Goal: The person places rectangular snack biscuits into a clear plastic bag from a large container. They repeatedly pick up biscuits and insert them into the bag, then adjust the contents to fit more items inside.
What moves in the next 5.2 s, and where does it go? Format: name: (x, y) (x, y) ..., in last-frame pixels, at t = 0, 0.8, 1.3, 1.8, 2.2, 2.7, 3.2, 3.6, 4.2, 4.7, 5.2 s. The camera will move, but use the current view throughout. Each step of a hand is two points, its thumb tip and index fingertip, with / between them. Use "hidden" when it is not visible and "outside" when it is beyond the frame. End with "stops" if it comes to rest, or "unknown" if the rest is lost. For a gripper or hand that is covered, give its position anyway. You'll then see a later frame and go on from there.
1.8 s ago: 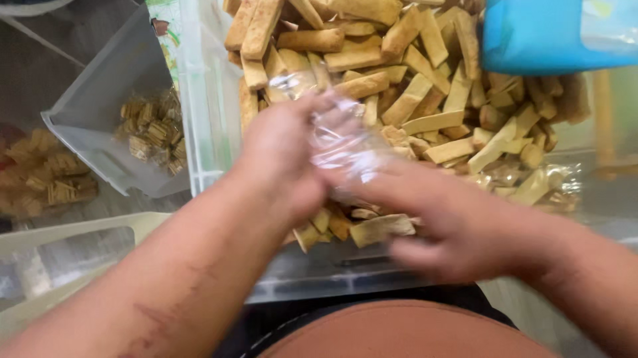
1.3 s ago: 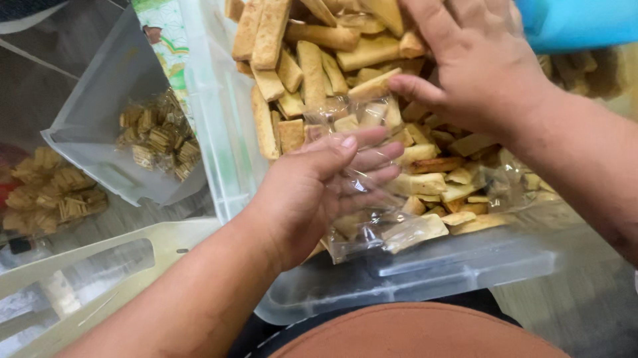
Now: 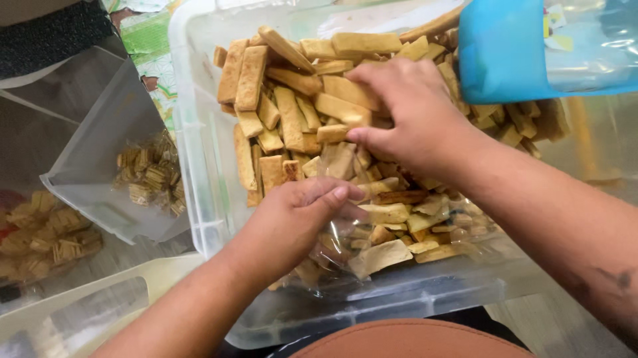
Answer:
clear plastic bag: (334, 224) (333, 191) (342, 215) (332, 200) (335, 195) stops
handful of biscuits: hidden (491, 153) (488, 149) (467, 136) (466, 159) (454, 147) (418, 166) (464, 187) (494, 154) (417, 193) (454, 154)
left hand: (342, 192)/(360, 199) (330, 151)/(358, 154) (351, 183)/(351, 195) (315, 148)/(339, 167) (306, 144)/(335, 158) (311, 146)/(336, 160) (311, 145)/(335, 161) (310, 144)/(333, 160) (312, 144)/(337, 163) stops
right hand: (359, 133)/(359, 78) (484, 155)/(474, 137) (487, 152)/(487, 137) (466, 145)/(468, 127) (468, 150)/(460, 134) (460, 157)/(461, 138) (406, 179)/(427, 160) (459, 218)/(447, 187) (493, 161)/(496, 138) (428, 207)/(417, 186) (465, 165)/(448, 144)

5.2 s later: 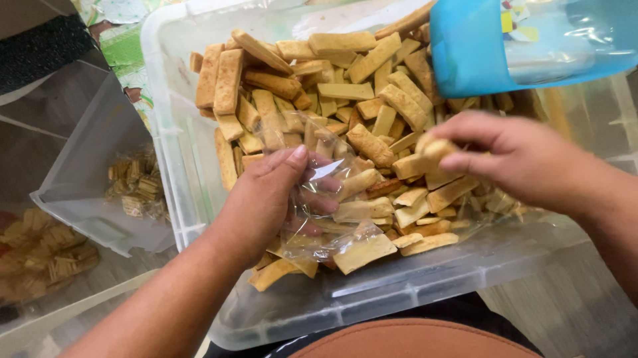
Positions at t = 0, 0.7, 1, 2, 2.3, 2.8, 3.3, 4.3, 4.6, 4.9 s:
clear plastic bag: (324, 196) (323, 196) (325, 195) (345, 121) (352, 130) (371, 145) (361, 120) (421, 165) (422, 167) (416, 165)
handful of biscuits: (437, 149) (436, 180) (429, 230) (419, 163) (399, 159) (381, 146) (369, 145) (380, 164) (374, 176) (380, 182)
left hand: (299, 149)/(324, 168) (301, 152)/(326, 170) (301, 150)/(326, 168) (372, 110)/(383, 115) (378, 121)/(389, 120) (383, 127)/(397, 128) (376, 103)/(387, 102) (341, 99)/(396, 146) (360, 138)/(390, 153) (370, 160)/(390, 163)
right hand: (447, 159)/(430, 140) (439, 195)/(428, 154) (445, 232)/(420, 203) (399, 177)/(406, 117) (390, 178)/(387, 111) (393, 169)/(394, 111) (376, 180)/(377, 131) (448, 210)/(427, 145) (454, 202)/(431, 170) (427, 194)/(418, 159)

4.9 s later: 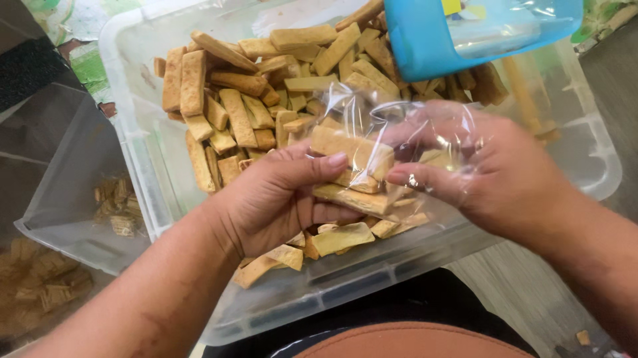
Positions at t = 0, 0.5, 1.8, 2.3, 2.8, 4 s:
clear plastic bag: (384, 154) (377, 171) (348, 159) (353, 158) (380, 189) (370, 180)
handful of biscuits: (351, 174) (348, 184) (326, 185) (336, 186) (349, 221) (349, 203)
rectangular biscuit: hidden hidden hidden (421, 146) (350, 176) (346, 161)
left hand: (337, 153)/(361, 155) (333, 148)/(358, 159) (313, 157)/(330, 151) (326, 158)/(343, 151) (345, 180)/(361, 170) (342, 168)/(355, 165)
right hand: (396, 181)/(385, 147) (390, 183)/(362, 152) (429, 177)/(429, 163) (439, 158)/(426, 126) (388, 190)/(374, 167) (389, 196)/(379, 160)

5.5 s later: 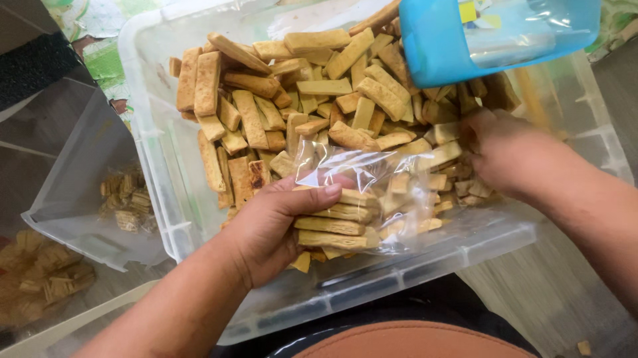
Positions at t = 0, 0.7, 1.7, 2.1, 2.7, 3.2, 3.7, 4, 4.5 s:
clear plastic bag: (364, 199) (347, 173) (392, 198) (393, 201) (377, 223) (374, 231) (362, 214) (364, 205) (355, 206)
handful of biscuits: (335, 227) (319, 204) (361, 225) (357, 229) (343, 245) (346, 252) (334, 237) (331, 230) (328, 233)
rectangular biscuit: (339, 196) (327, 172) (369, 191) (368, 198) (358, 214) (356, 226) (342, 208) (338, 199) (329, 204)
rectangular biscuit: hidden (455, 130) (365, 176) (364, 180) (343, 196) (349, 207) (340, 192) (335, 184) (331, 190)
left hand: (331, 189)/(347, 180) (298, 157)/(321, 159) (363, 169)/(382, 169) (352, 171)/(384, 168) (345, 191)/(373, 187) (347, 197)/(367, 193) (329, 182)/(347, 180) (318, 170)/(338, 170) (310, 167)/(339, 175)
right hand: (480, 152)/(465, 130) (468, 133)/(475, 116) (411, 189)/(399, 168) (410, 193)/(382, 167) (404, 213)/(357, 183) (411, 220)/(348, 188) (446, 196)/(423, 191) (439, 170)/(440, 146) (388, 166)/(364, 113)

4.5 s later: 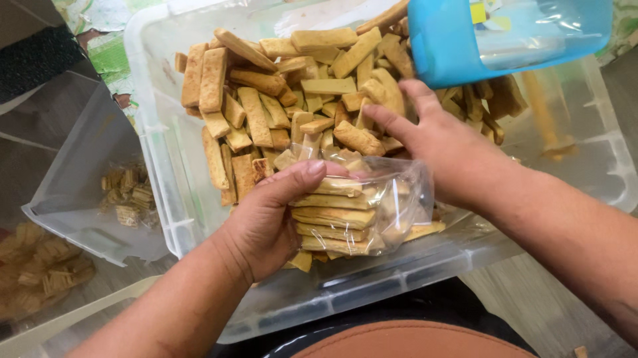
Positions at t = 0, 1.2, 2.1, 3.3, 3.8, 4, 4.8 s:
clear plastic bag: (361, 204) (361, 192) (360, 194) (396, 197) (403, 188) (407, 193) (409, 208)
handful of biscuits: (333, 231) (331, 219) (331, 219) (373, 221) (367, 217) (370, 223) (377, 242)
rectangular biscuit: (335, 202) (337, 188) (337, 188) (379, 189) (374, 184) (380, 191) (393, 210)
rectangular biscuit: (337, 187) (334, 172) (336, 173) (382, 173) (376, 165) (383, 176) (399, 196)
rectangular biscuit: hidden hidden hidden (446, 157) (417, 148) (374, 160) (379, 170)
left hand: (316, 164)/(344, 172) (310, 153)/(339, 159) (316, 162)/(339, 157) (363, 162)/(382, 168) (358, 149)/(381, 157) (367, 155)/(389, 162) (389, 175)/(404, 178)
right hand: (393, 164)/(369, 111) (431, 166)/(420, 144) (425, 180)/(427, 171) (449, 175)/(451, 148) (450, 167)/(459, 144) (429, 177)/(418, 156) (413, 183)/(420, 163)

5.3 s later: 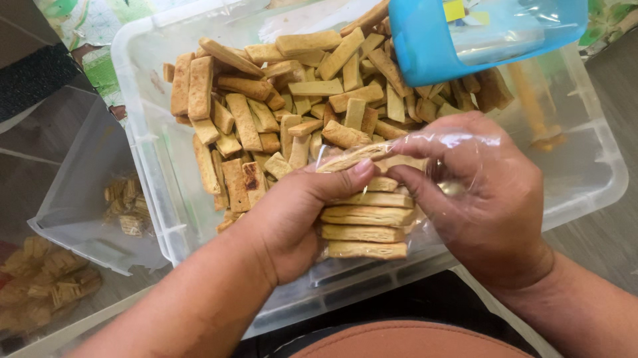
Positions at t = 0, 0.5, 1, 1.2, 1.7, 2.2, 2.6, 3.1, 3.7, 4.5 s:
clear plastic bag: (394, 199) (396, 204) (383, 195) (368, 213) (348, 205) (344, 193) (343, 196) (345, 192) (350, 181) (366, 211)
handful of biscuits: (364, 234) (364, 238) (351, 226) (336, 238) (321, 235) (314, 228) (313, 229) (314, 225) (323, 218) (334, 243)
rectangular biscuit: (377, 200) (376, 206) (360, 193) (348, 210) (330, 208) (318, 198) (318, 201) (320, 196) (328, 187) (347, 214)
rectangular biscuit: (379, 185) (381, 191) (364, 177) (358, 197) (336, 194) (320, 184) (320, 187) (322, 182) (326, 173) (356, 202)
rectangular biscuit: (354, 158) (360, 166) (343, 152) (341, 167) (318, 170) (304, 163) (303, 165) (304, 160) (303, 154) (341, 166)
rectangular biscuit: hidden hidden hidden hidden hidden hidden hidden hidden (420, 150) (384, 191)
left hand: (366, 166)/(386, 168) (368, 173)/(387, 173) (354, 149)/(371, 159) (354, 167)/(362, 169) (332, 169)/(348, 178) (309, 159)/(325, 165) (310, 162)/(326, 169) (312, 158)/(326, 164) (313, 148)/(328, 152) (353, 173)/(366, 171)
right hand: (392, 171)/(401, 149) (391, 171)/(406, 154) (405, 185)/(379, 166) (407, 217)/(362, 187) (443, 153)/(432, 148) (396, 178)/(407, 136) (394, 176)/(409, 145) (394, 181)/(401, 157) (429, 147)/(423, 127) (414, 209)/(386, 177)

